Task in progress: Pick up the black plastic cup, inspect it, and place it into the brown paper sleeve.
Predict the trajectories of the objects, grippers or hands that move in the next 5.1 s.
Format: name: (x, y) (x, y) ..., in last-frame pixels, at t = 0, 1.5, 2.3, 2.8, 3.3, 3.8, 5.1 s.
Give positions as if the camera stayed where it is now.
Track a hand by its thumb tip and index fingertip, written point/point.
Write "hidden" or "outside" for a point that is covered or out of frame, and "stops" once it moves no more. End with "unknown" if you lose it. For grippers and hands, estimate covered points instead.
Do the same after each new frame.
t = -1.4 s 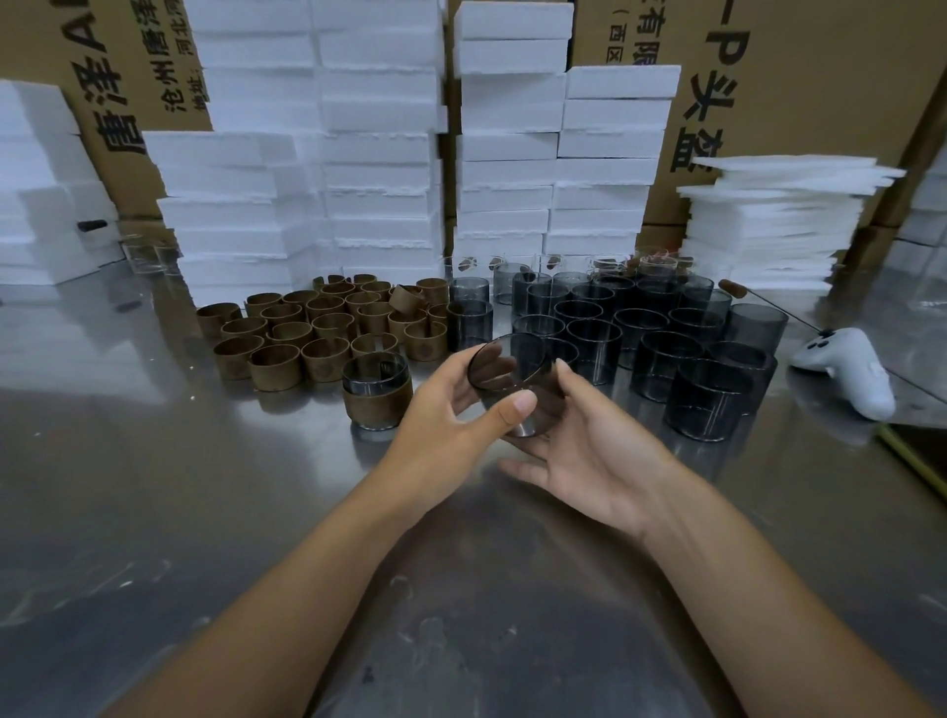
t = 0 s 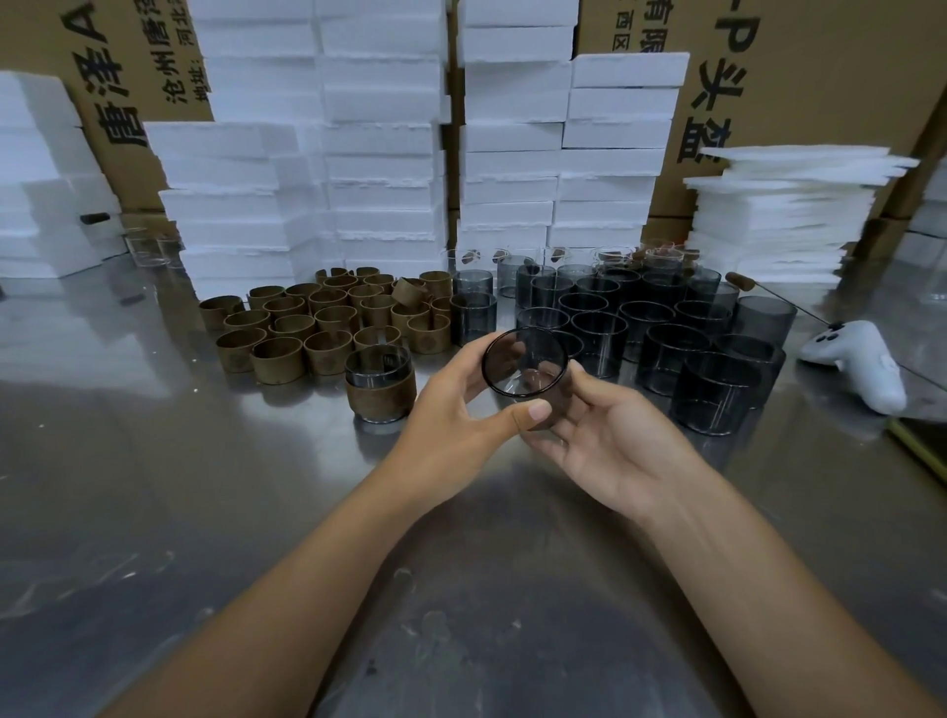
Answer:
smoky black plastic cup: (527, 378) (522, 370) (513, 374) (511, 384) (512, 366) (515, 360) (535, 359)
left hand: (549, 409)/(535, 344) (536, 400)/(523, 332) (524, 379)/(518, 336) (517, 377)/(517, 361) (493, 352)/(523, 361) (490, 338)/(524, 353) (501, 354)/(515, 357)
right hand: (558, 362)/(532, 368) (554, 351)/(500, 357) (553, 333)/(511, 356) (521, 361)/(491, 370) (539, 352)/(504, 369) (537, 342)/(491, 354) (549, 345)/(527, 337)

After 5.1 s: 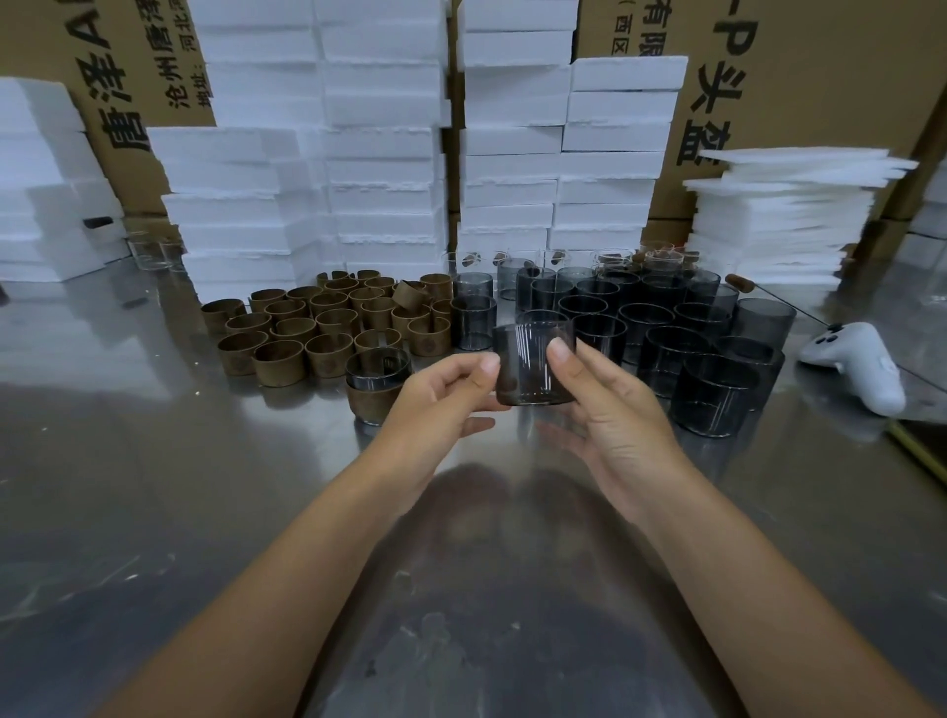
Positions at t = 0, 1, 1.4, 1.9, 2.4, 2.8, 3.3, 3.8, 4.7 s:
smoky black plastic cup: (534, 361) (527, 362) (517, 385) (511, 372) (519, 359) (529, 353) (536, 346) (515, 358) (553, 375)
brown paper sleeve: (280, 363) (280, 363) (280, 363) (280, 363) (280, 363) (280, 363) (279, 361) (275, 361) (527, 353)
left hand: (500, 356)/(514, 360) (495, 354)/(509, 351) (513, 377)/(521, 361) (485, 342)/(517, 348) (510, 370)/(519, 368) (508, 367)/(526, 375) (301, 375)/(312, 350) (301, 361)/(295, 354) (532, 369)/(541, 327)
right hand: (547, 348)/(526, 340) (557, 343)/(508, 366) (523, 367)/(510, 349) (542, 348)/(514, 342) (537, 346)/(503, 378) (530, 365)/(513, 369) (543, 355)/(516, 376) (524, 367)/(501, 389) (548, 366)/(534, 381)

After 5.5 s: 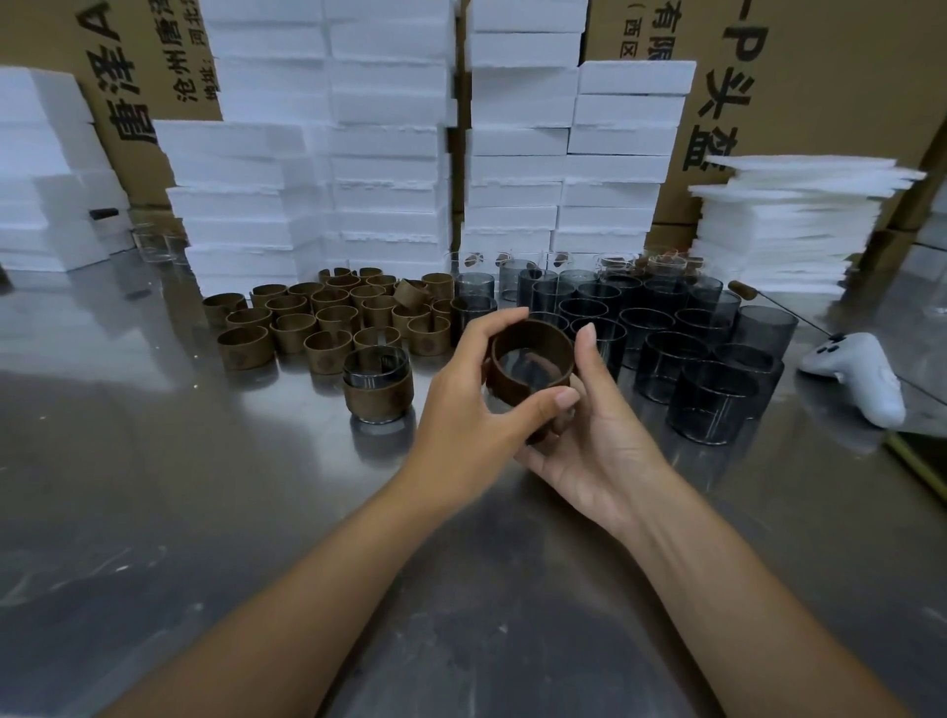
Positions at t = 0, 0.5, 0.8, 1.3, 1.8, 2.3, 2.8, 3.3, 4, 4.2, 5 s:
smoky black plastic cup: (539, 397) (537, 388) (544, 377) (539, 376) (537, 374) (529, 366) (532, 361) (536, 361) (539, 358) (532, 357) (597, 389)
brown paper sleeve: (530, 363) (538, 354) (549, 348) (546, 347) (543, 350) (532, 349) (532, 358) (534, 373) (538, 354) (532, 361) (597, 397)
left hand: (573, 392)/(537, 309) (524, 354)/(529, 299) (549, 366)/(547, 334) (520, 346)/(539, 341) (510, 330)/(544, 337) (507, 343)/(515, 334) (501, 350)/(527, 356) (514, 363)/(515, 350) (513, 365)/(524, 354) (500, 365)/(518, 351) (507, 379)/(506, 350)
right hand: (578, 327)/(499, 356) (545, 357)/(523, 356) (561, 352)/(551, 348) (555, 356)/(543, 350) (558, 350)/(538, 350) (580, 332)/(519, 355) (580, 331)/(526, 354) (570, 343)/(542, 352) (558, 339)/(558, 309) (533, 350)/(554, 299) (569, 396)/(607, 357)

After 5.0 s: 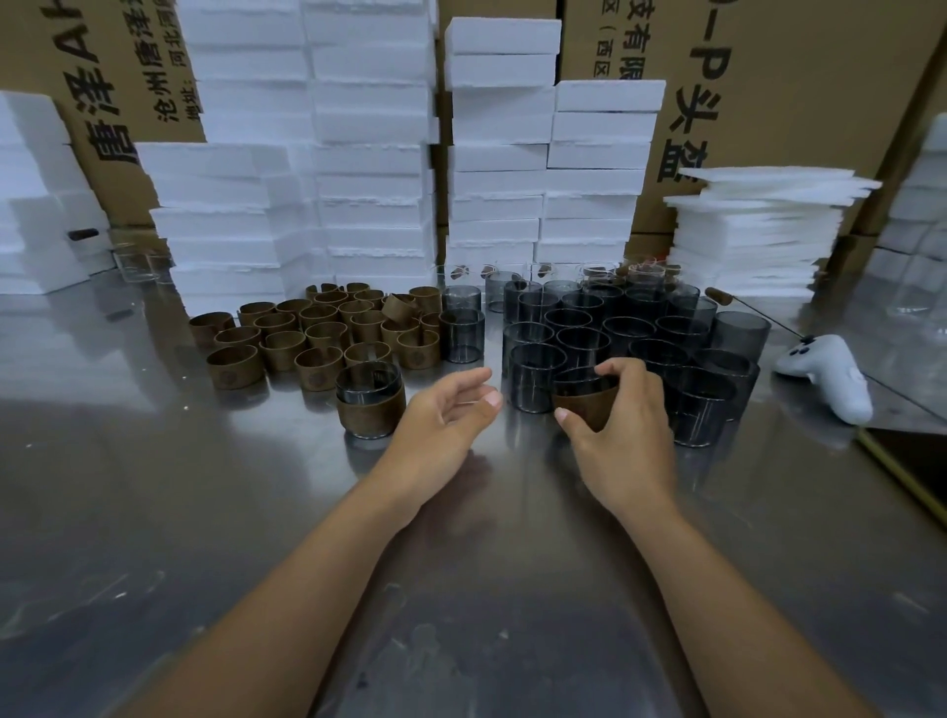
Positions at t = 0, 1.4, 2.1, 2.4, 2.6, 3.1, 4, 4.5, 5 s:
smoky black plastic cup: (584, 398) (602, 383) stops
brown paper sleeve: (584, 406) (601, 392) stops
smoky black plastic cup: (536, 376) (532, 376) (505, 393) (504, 391) (509, 390) (525, 381) (505, 392) (513, 396) (538, 384)
left hand: (498, 391)/(496, 363) (489, 389)/(499, 371) (517, 403)/(486, 352) (504, 389)/(482, 343) (511, 387)/(479, 333) (512, 393)/(505, 337) (544, 395)/(515, 333) (534, 393)/(542, 357) (506, 374)/(525, 364)
right hand: (558, 405)/(593, 366) (540, 407)/(542, 351) (483, 418)/(521, 345) (466, 418)/(502, 358) (473, 411)/(505, 374) (488, 398)/(517, 372) (482, 424)/(490, 364) (483, 420)/(498, 375) (493, 398)/(520, 369)

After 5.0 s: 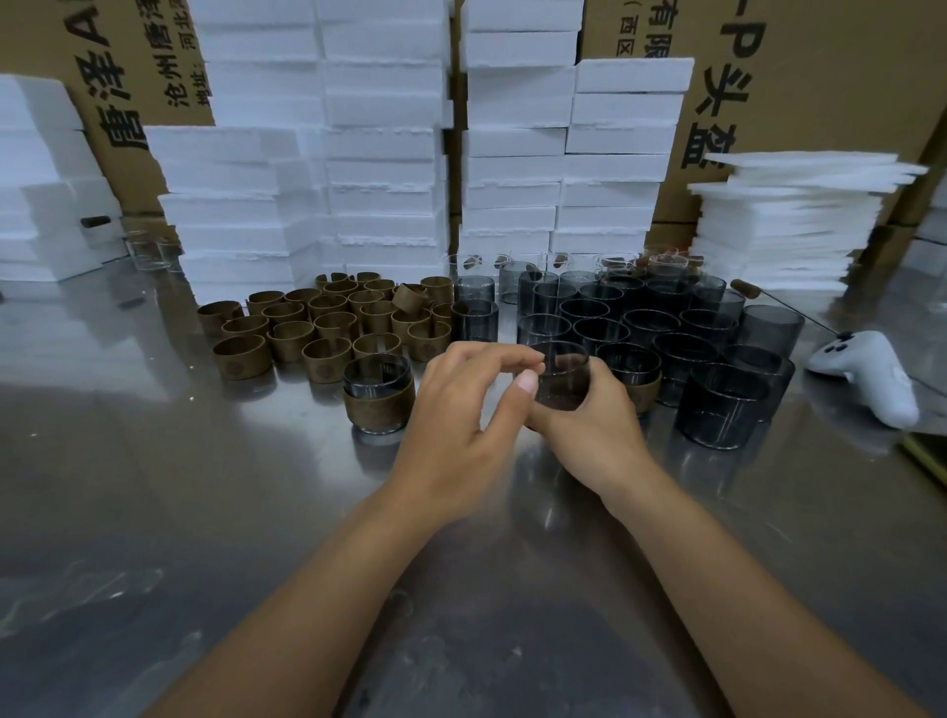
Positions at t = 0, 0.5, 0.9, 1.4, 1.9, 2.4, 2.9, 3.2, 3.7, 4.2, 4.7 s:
smoky black plastic cup: (556, 380) (555, 377) (537, 383) (527, 392) (556, 388) (558, 379) (525, 390) (536, 393) (534, 384) (493, 371) (517, 383)
left hand: (523, 370)/(543, 359) (516, 373)/(526, 337) (519, 367)/(521, 328) (547, 382)/(551, 340) (528, 368)/(559, 361) (512, 364)/(526, 334) (538, 379)/(536, 332) (555, 387)/(568, 351) (567, 387)/(515, 324) (526, 373)/(496, 328) (553, 401)/(526, 342)
right hand: (508, 394)/(536, 364) (505, 387)/(540, 354) (492, 403)/(520, 364) (482, 424)/(504, 368) (505, 397)/(539, 369) (514, 391)/(544, 356) (477, 423)/(500, 379) (486, 416)/(502, 366) (507, 411)/(521, 365) (509, 420)/(520, 364) (546, 371)/(519, 376)

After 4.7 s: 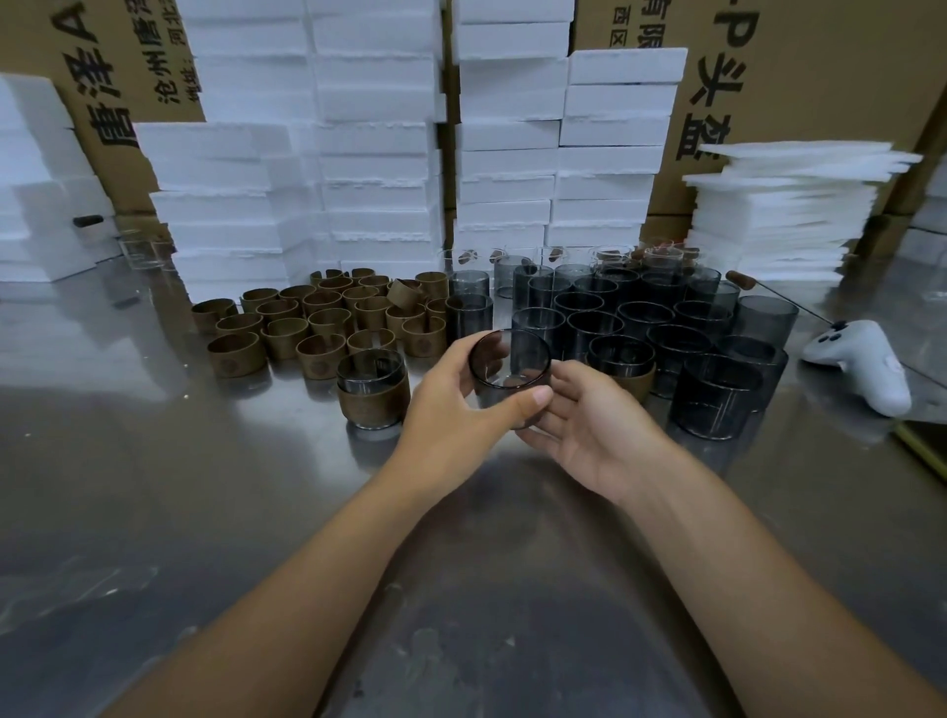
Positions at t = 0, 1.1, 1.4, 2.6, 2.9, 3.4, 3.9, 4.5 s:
smoky black plastic cup: (511, 376) (504, 359) (510, 367) (503, 359) (508, 361) (507, 358) (502, 371) (498, 370)
left hand: (546, 393)/(519, 334) (536, 388)/(504, 315) (544, 396)/(516, 324) (539, 384)/(508, 315) (542, 389)/(511, 319) (536, 373)/(513, 315) (533, 375)/(511, 328) (514, 357)/(519, 350)
right hand: (539, 364)/(513, 369) (536, 345)/(491, 380) (537, 355)/(524, 360) (536, 341)/(494, 380) (542, 343)/(512, 355) (538, 334)/(475, 362) (535, 339)/(500, 369) (511, 338)/(489, 351)

